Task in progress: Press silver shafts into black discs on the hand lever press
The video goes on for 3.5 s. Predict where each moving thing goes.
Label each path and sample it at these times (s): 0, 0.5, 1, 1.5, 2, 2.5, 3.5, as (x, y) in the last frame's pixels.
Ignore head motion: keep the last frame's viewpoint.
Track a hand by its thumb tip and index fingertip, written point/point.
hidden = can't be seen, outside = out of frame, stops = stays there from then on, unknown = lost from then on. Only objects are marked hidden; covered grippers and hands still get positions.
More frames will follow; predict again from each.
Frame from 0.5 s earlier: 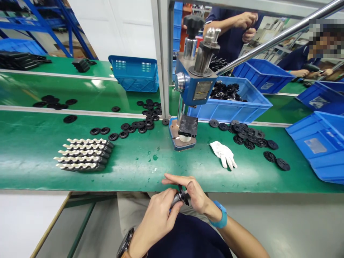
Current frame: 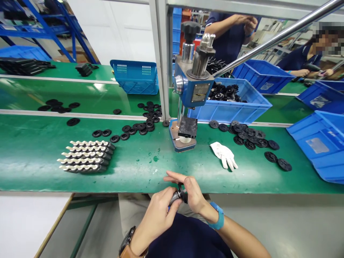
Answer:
silver shaft with two black discs: (180, 195) (175, 195) (178, 200) (176, 180) (187, 122) (189, 125) (189, 124)
press lever with red knob: (277, 39) (277, 39) (277, 39) (277, 39) (277, 39) (284, 44) (280, 49)
left hand: (178, 198)/(179, 202) (178, 194)/(179, 191) (179, 197)/(180, 197) (175, 180)/(171, 175) (189, 118)/(187, 119) (192, 119)/(190, 121) (193, 118)/(189, 121)
right hand: (186, 178)/(167, 173) (175, 229)/(169, 177) (172, 232)/(167, 187) (182, 186)/(179, 166) (285, 97)/(317, 64) unknown

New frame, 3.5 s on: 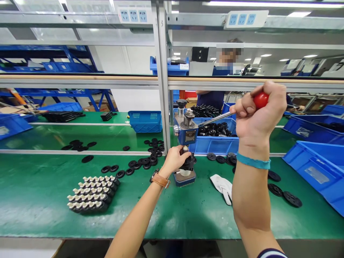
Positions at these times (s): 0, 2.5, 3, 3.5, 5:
silver shaft with two black discs: (187, 158) (186, 158) (175, 191) (170, 208) (173, 212)
press lever with red knob: (229, 114) (226, 152) (232, 107) stops
left hand: (189, 152)/(187, 155) (190, 153)/(189, 153) (170, 181)/(177, 182) (169, 206)/(173, 201) (165, 203)/(167, 203)
right hand: (265, 83)/(258, 95) (267, 160)/(246, 169) (202, 187)/(198, 168) (180, 214)/(177, 194) (180, 218)/(179, 199)

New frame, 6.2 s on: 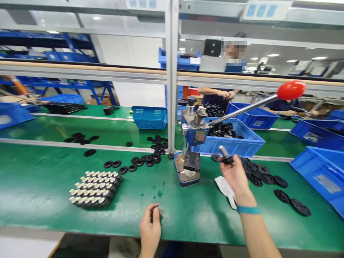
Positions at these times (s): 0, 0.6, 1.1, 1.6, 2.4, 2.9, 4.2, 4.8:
silver shaft with white tip: hidden (101, 197) (109, 206) (172, 218) (181, 224) (182, 231) (181, 227) (174, 224)
left hand: (159, 207)/(158, 205) (105, 193)/(103, 195) (113, 208)/(112, 212) (175, 213)/(172, 218) (183, 228)/(182, 226) (186, 234)/(184, 232) (178, 226)/(182, 218) (174, 213)/(180, 219)
right hand: (236, 152)/(229, 156) (222, 193)/(219, 192) (198, 214)/(190, 218) (168, 232)/(170, 201) (188, 225)/(183, 212) (189, 231)/(185, 223) (217, 192)/(213, 187) (239, 182)/(243, 181)

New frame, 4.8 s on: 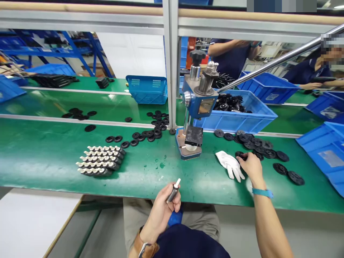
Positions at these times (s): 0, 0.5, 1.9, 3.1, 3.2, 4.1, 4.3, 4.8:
silver shaft with white tip: (174, 192) (174, 194) (172, 196) (178, 202) (178, 201) (179, 198) (178, 198) (180, 200)
large black disc: (241, 156) (246, 159) (197, 178) (192, 191) (191, 189) (188, 187) (186, 188) (188, 197)
left hand: (173, 184)/(179, 188) (174, 187)/(179, 191) (181, 192)/(178, 197) (183, 205)/(182, 193) (182, 205)/(182, 193) (187, 196)/(183, 201) (184, 196)/(181, 203) (180, 205)/(182, 194)
right hand: (237, 157)/(242, 155) (237, 159)/(245, 155) (191, 181)/(196, 167) (197, 203)/(188, 180) (196, 201)/(188, 180) (185, 191)/(185, 187) (184, 193)/(184, 188) (189, 208)/(184, 188)

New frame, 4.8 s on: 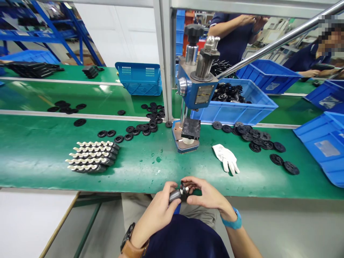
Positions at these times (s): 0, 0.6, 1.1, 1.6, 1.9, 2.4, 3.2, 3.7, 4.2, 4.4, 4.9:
silver shaft with white tip: (177, 194) (179, 200) (171, 194) (143, 186) (142, 184) (160, 177) (178, 183) (178, 184) (178, 185) (180, 184) (182, 194)
large black disc: (185, 191) (187, 197) (176, 192) (146, 182) (146, 180) (162, 174) (178, 182) (177, 184) (176, 186) (178, 185) (180, 191)
small black disc: hidden hidden hidden (152, 127) (150, 125) (173, 154) (185, 182) (184, 188) (187, 187) (187, 185) (186, 194)
left hand: (177, 199)/(179, 188) (179, 203)/(178, 199) (169, 198)/(172, 197) (143, 186)/(148, 181) (143, 185)/(149, 183) (160, 179)/(165, 174) (180, 190)/(178, 176) unknown
right hand: (186, 202)/(181, 182) (186, 217)/(178, 184) (177, 212)/(166, 180) (149, 131)/(151, 124) (147, 128)/(149, 122) (174, 160)/(174, 142) (182, 195)/(175, 176) (181, 204)/(176, 179) (181, 208)/(178, 178) (184, 205)/(181, 176) (184, 208)/(181, 183)

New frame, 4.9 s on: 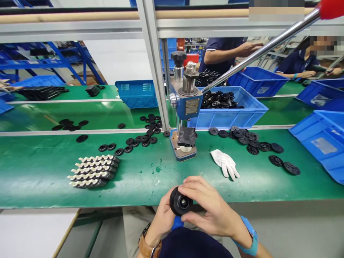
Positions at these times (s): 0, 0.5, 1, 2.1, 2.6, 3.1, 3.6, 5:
press lever with red knob: (266, 49) (266, 49) (266, 49) (266, 49) (266, 49) (266, 49) (260, 49) (244, 115)
silver shaft with white tip: (182, 203) (181, 206) (182, 204) (182, 198) (181, 195) (163, 165) (181, 128) (185, 130)
large black disc: (180, 201) (179, 204) (178, 202) (188, 194) (187, 192) (175, 162) (186, 137) (187, 137)
small black disc: (183, 201) (183, 204) (183, 202) (194, 191) (191, 189) (181, 161) (187, 141) (188, 142)
left hand: (183, 202)/(184, 190) (180, 204)/(179, 189) (178, 201)/(179, 188) (185, 198)/(185, 201) (184, 194)/(185, 197) (173, 162)/(167, 162) (185, 128)/(181, 133) (189, 127)/(189, 126)
right hand: (182, 217)/(177, 191) (182, 220)/(176, 194) (183, 215)/(178, 191) (200, 182)/(176, 177) (195, 182)/(177, 176) (218, 155)/(203, 143) unknown

